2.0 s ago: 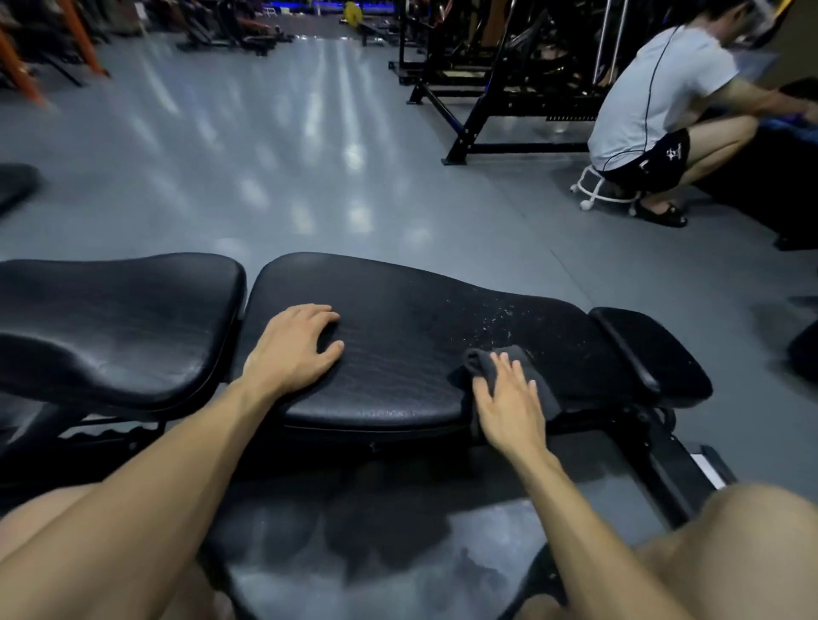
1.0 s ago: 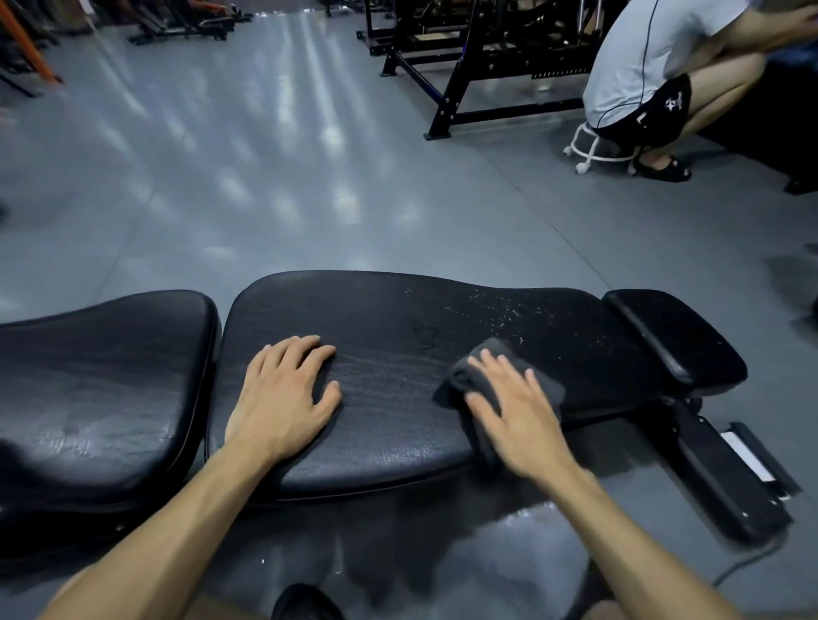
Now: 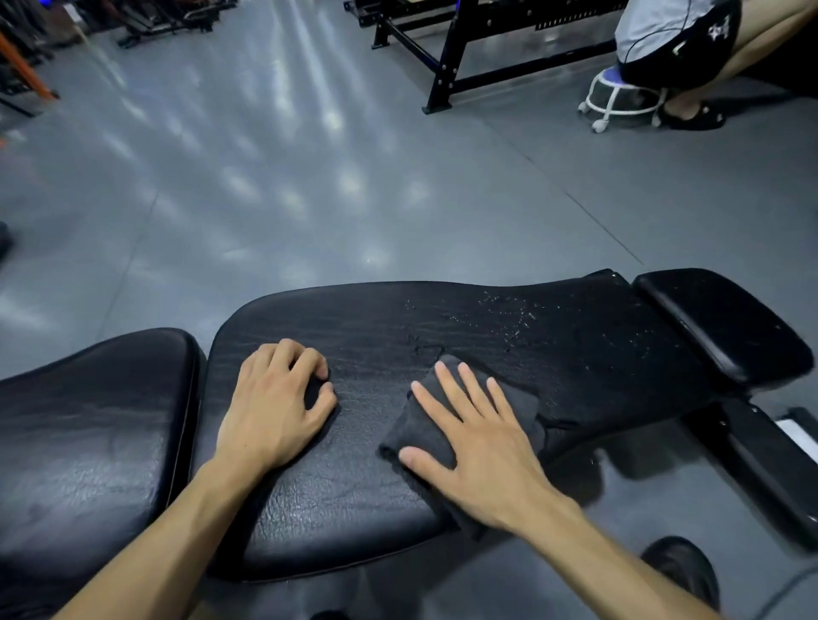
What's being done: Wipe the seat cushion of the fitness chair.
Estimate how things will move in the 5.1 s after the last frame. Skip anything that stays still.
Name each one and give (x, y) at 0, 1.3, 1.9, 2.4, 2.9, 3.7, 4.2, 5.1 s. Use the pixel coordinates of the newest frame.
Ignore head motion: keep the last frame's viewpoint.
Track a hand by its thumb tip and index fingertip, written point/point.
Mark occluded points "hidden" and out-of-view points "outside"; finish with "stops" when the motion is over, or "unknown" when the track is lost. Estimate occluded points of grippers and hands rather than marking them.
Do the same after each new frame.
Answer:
dark gray cleaning cloth: (463, 432) (454, 308) (383, 294) (491, 292) (526, 322) (532, 452) (590, 420) (696, 372)
left hand: (326, 386)/(316, 381) (327, 384)/(320, 355) (327, 384)/(320, 355) (327, 385)/(320, 356) (329, 382)/(322, 358) (332, 390)/(318, 375) (453, 410)/(461, 385) (448, 399)/(441, 375)
right hand: (408, 448)/(415, 379) (401, 299)/(426, 268) (336, 293)/(348, 263) (449, 282)/(464, 276) (495, 328)/(497, 294) (492, 490)/(492, 418) (541, 434)/(563, 374) (655, 385)/(662, 346)

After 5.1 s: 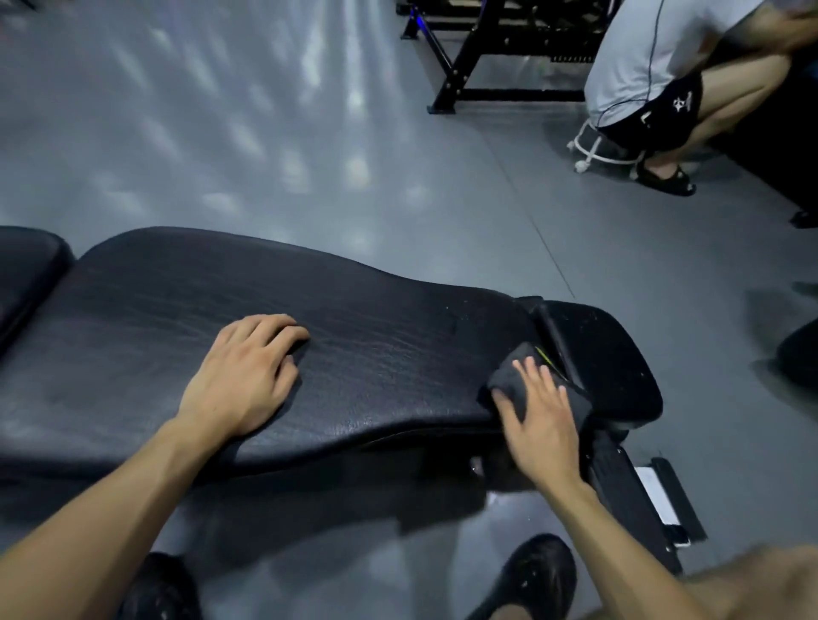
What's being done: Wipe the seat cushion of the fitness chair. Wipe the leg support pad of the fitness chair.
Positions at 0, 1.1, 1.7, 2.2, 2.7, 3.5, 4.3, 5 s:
dark gray cleaning cloth: (537, 391) (533, 359) (467, 326) (429, 314) (426, 327) (506, 360) (548, 368) outside
left hand: (287, 360)/(295, 339) (292, 366)/(296, 344) (368, 322)/(364, 299) (364, 317)/(363, 297) (364, 317)/(363, 297) (366, 317)/(367, 296) (368, 315)/(366, 301) (480, 369)/(482, 351)
right hand: (497, 395)/(518, 363) (494, 341)/(516, 321) (420, 330)/(439, 297) (392, 338)/(395, 297) (390, 354)/(391, 306) (469, 381)/(479, 342) (513, 376)/(534, 340) outside

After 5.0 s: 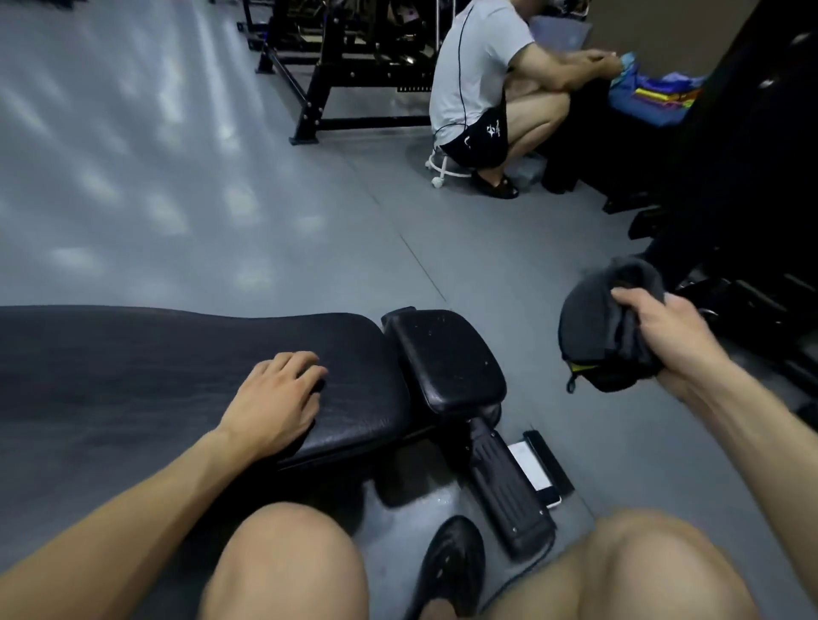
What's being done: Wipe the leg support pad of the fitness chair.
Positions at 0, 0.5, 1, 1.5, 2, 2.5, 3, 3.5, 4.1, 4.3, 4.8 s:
dark gray cleaning cloth: (610, 326) (526, 386) (467, 382) (439, 377) (454, 373) (456, 374) (442, 331) (425, 316) (416, 331) (405, 309) (406, 310)
left hand: (316, 397)/(320, 377) (354, 382)/(353, 365) stops
right hand: (620, 288)/(614, 303) (526, 372)/(520, 378) (447, 404)/(446, 372) (422, 406)/(414, 370) (439, 396)/(435, 359) (434, 397)/(439, 361) (424, 349)/(421, 319) (401, 327)/(398, 303) (400, 352)/(387, 330) (383, 314)/(387, 319) (383, 317)/(390, 317)

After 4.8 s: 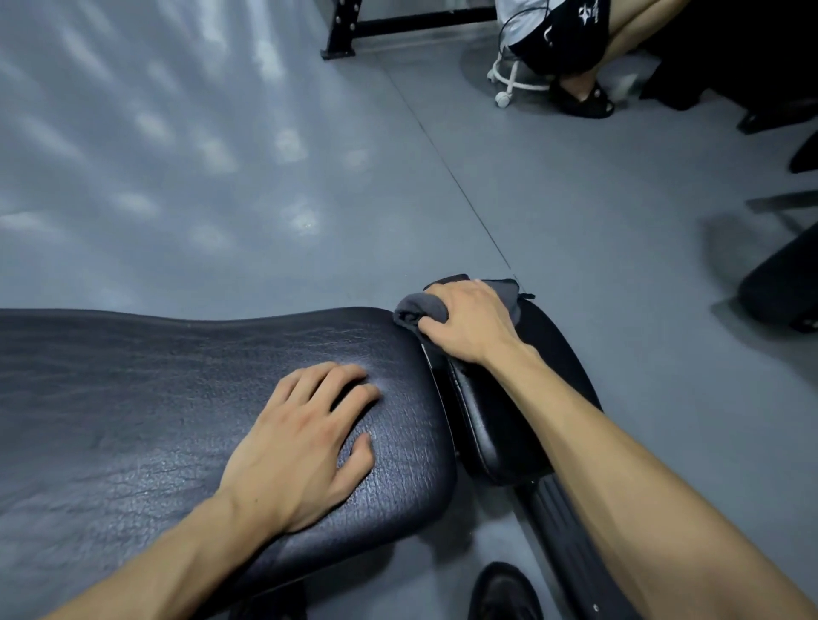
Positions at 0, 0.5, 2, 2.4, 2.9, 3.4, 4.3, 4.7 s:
dark gray cleaning cloth: (454, 306) (456, 294) (521, 302) (441, 303) (562, 334) (586, 467) (536, 484) (580, 417)
right hand: (417, 316)/(428, 313) (441, 291)/(460, 304) (502, 277)/(508, 276) (383, 299)/(410, 315) (551, 314)/(548, 329) (590, 459)/(602, 451) (567, 470)/(558, 461) (628, 415)/(608, 404)

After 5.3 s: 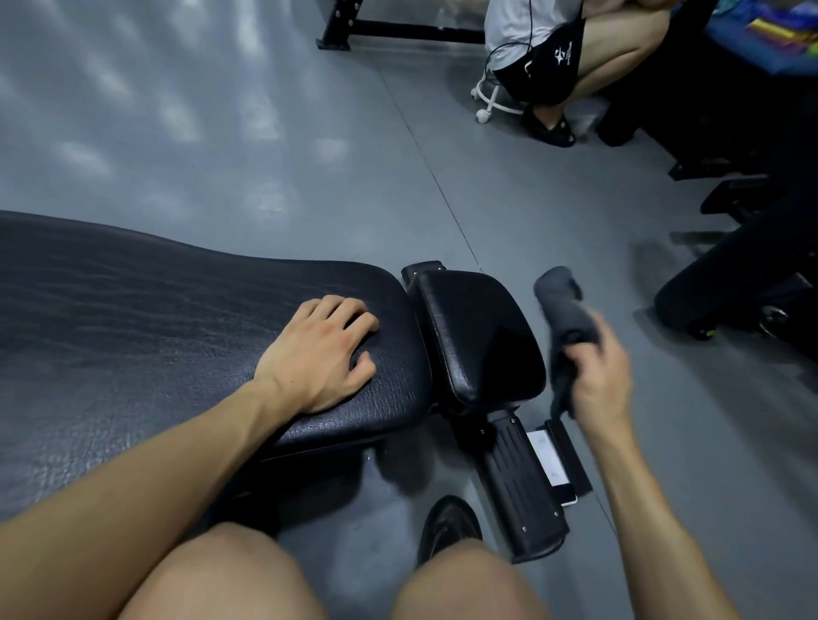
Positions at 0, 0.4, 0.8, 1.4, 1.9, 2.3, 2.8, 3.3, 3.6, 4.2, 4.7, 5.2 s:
dark gray cleaning cloth: (566, 330) (478, 358) (478, 370) (468, 365) (464, 353) (439, 299) (440, 310) (461, 369) (447, 328) (446, 323) (535, 407) (462, 436)
left hand: (368, 353)/(367, 329) (369, 352)/(368, 329) (369, 352)/(368, 329) (366, 354)/(366, 331) (366, 353)/(366, 330) (365, 354)/(366, 329) (363, 354)/(365, 330) (355, 410)/(360, 372) (362, 357)/(364, 334) (364, 354)/(367, 331) (328, 402)/(342, 368) (269, 443)/(288, 394)
right hand: (566, 347)/(555, 314) (445, 392)/(443, 357) (441, 405)/(439, 370) (432, 384)/(420, 320) (429, 365)/(412, 299) (411, 301)/(390, 246) (413, 300)/(403, 252) (439, 375)/(420, 319) (424, 318)/(403, 271) (418, 308)/(417, 261) (513, 392)/(506, 339) (465, 392)/(485, 336)

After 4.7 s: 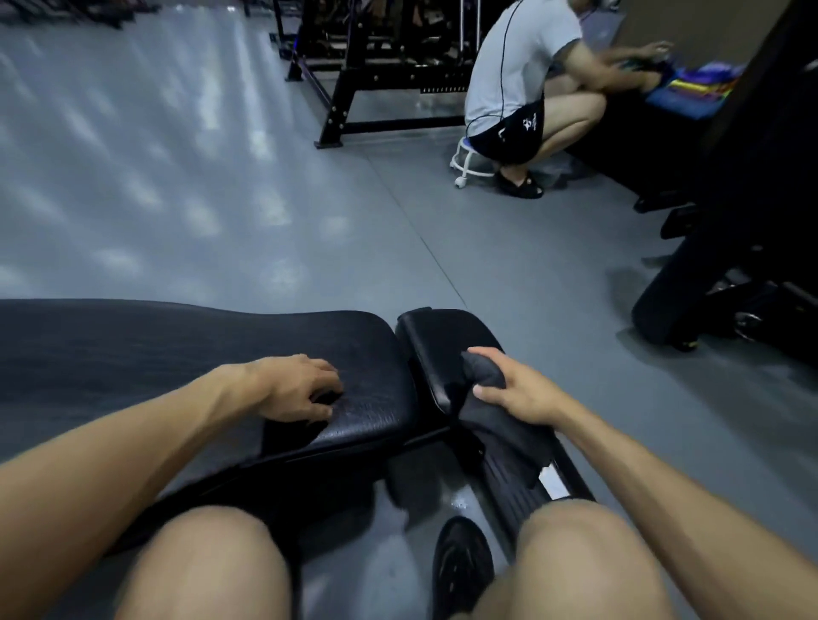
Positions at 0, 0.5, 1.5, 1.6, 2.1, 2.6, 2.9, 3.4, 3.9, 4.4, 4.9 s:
dark gray cleaning cloth: (496, 403) (430, 421) (391, 415) (396, 417) (390, 419) (347, 440) (376, 437) (304, 458) (237, 476) (324, 473) (204, 490)
left hand: (329, 413)/(340, 389) (285, 441)/(298, 408) (287, 420)/(301, 398) (288, 425)/(299, 405) (287, 443)/(298, 418) (263, 445)/(279, 415) (223, 452)/(242, 423) (221, 457)/(237, 429) (189, 451)/(213, 442) (41, 535)/(101, 503) outside/(10, 487)
right hand: (476, 391)/(468, 351) (426, 386)/(440, 345) (387, 409)/(434, 401) (384, 410)/(433, 415) (392, 408)/(410, 430) (364, 412)/(358, 436) (394, 398)/(391, 432) (325, 419)/(316, 447) (240, 443)/(249, 480) (339, 434)/(335, 462) (203, 460)/(238, 497)

